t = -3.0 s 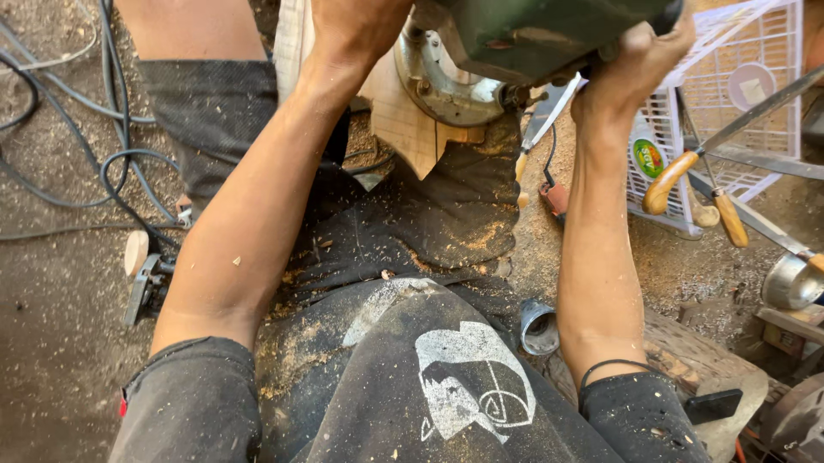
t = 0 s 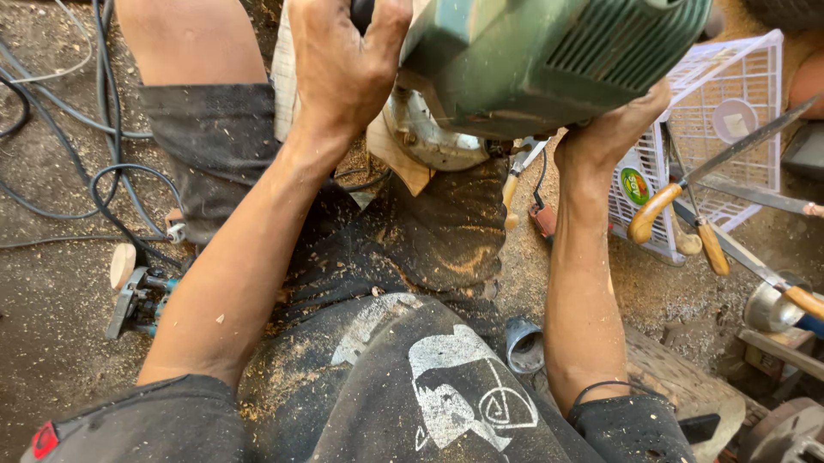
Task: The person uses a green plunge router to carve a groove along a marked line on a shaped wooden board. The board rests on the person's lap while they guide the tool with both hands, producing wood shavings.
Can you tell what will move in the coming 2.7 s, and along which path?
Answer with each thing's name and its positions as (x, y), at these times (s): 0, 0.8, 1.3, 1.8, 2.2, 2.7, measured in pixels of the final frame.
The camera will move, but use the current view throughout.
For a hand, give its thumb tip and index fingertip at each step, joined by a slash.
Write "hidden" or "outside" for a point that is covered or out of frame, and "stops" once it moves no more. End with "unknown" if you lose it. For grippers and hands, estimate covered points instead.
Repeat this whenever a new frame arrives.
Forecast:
green plunge router: (528, 67) (534, 137) (543, 120) (525, 110) (516, 122) (554, 117)
left hand: outside/(375, 11) (401, 76)/(391, 79) unknown
right hand: (615, 59)/(604, 69) (639, 162)/(641, 125) (622, 151)/(641, 122) (628, 119)/(623, 104) (607, 128)/(595, 123) (647, 128)/(625, 119)

